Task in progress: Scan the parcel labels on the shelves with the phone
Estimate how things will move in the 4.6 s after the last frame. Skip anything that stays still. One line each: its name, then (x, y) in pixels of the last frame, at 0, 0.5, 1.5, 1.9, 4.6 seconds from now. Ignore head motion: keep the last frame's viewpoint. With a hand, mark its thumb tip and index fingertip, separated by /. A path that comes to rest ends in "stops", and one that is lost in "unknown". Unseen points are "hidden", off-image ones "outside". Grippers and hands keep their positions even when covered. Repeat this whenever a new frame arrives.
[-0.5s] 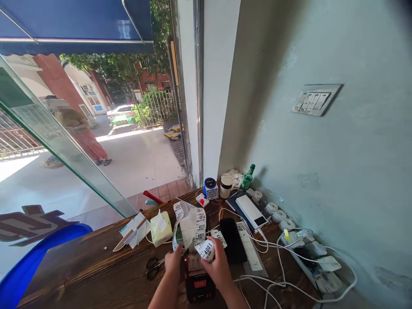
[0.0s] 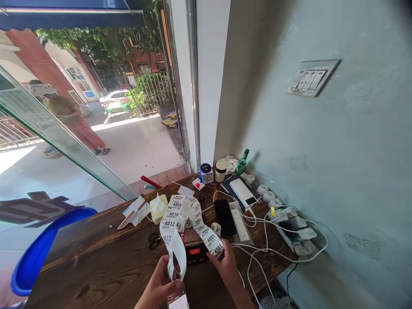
strip of numbered labels: (182, 219) (178, 235) (129, 283) stops
smartphone: (178, 300) (178, 300) (184, 291) (191, 295) outside
left hand: (178, 281)/(175, 265) (130, 290)/(135, 277) outside outside outside
right hand: (210, 253)/(218, 243) (209, 235)/(210, 228) outside/(176, 279) outside outside

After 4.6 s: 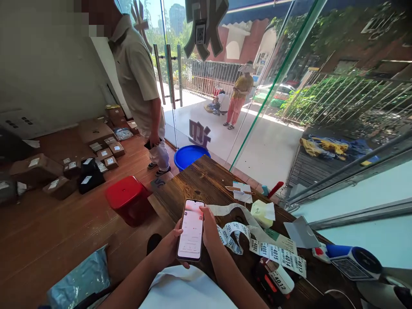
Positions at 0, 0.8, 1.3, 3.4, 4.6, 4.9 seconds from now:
smartphone: (191, 230) (117, 196) (42, 195) outside outside outside
left hand: (184, 229)/(193, 216) (110, 201)/(122, 188) (28, 201)/(53, 188) outside unknown
right hand: (199, 206)/(198, 208) (119, 173)/(123, 179) (42, 176)/(41, 184) unknown

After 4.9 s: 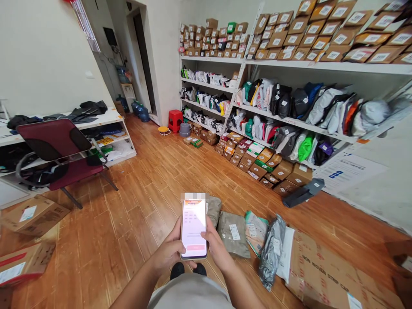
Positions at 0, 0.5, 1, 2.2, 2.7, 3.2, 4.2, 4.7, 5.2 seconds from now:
smartphone: (194, 227) (199, 234) (200, 236) (198, 225) (201, 228) (201, 226) (199, 223) stops
left hand: (184, 253)/(190, 214) (189, 259)/(194, 220) (188, 260)/(196, 222) (195, 233)/(195, 215) (194, 251)/(197, 216) (192, 246)/(194, 213) (192, 241)/(194, 209) (191, 240)/(191, 206) (191, 242)/(193, 210)
right hand: (201, 232)/(194, 216) (205, 215)/(200, 218) (207, 220)/(201, 218) (202, 235)/(198, 217) (211, 210)/(203, 221) (210, 219)/(204, 221) (213, 220)/(212, 207) (208, 230)/(203, 212) (208, 221)/(210, 204)

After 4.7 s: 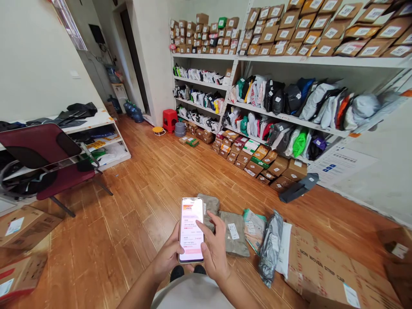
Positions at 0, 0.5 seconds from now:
right hand: (202, 242)/(196, 222) (203, 231)/(204, 212)

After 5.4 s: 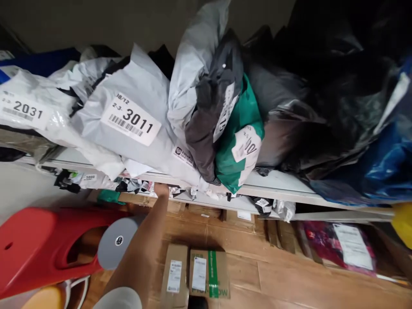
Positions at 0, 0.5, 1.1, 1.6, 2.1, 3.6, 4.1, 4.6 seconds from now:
left hand: (164, 175)/(162, 176) outside unknown

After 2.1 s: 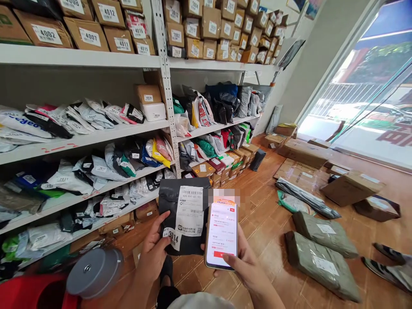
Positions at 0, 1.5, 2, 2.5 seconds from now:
smartphone: (222, 233) hidden (216, 241) (207, 240)
black mailer bag labelled 3014: (183, 216) hidden (201, 218) (184, 223)
left hand: (172, 233)/(168, 213) (201, 206)/(199, 223) unknown

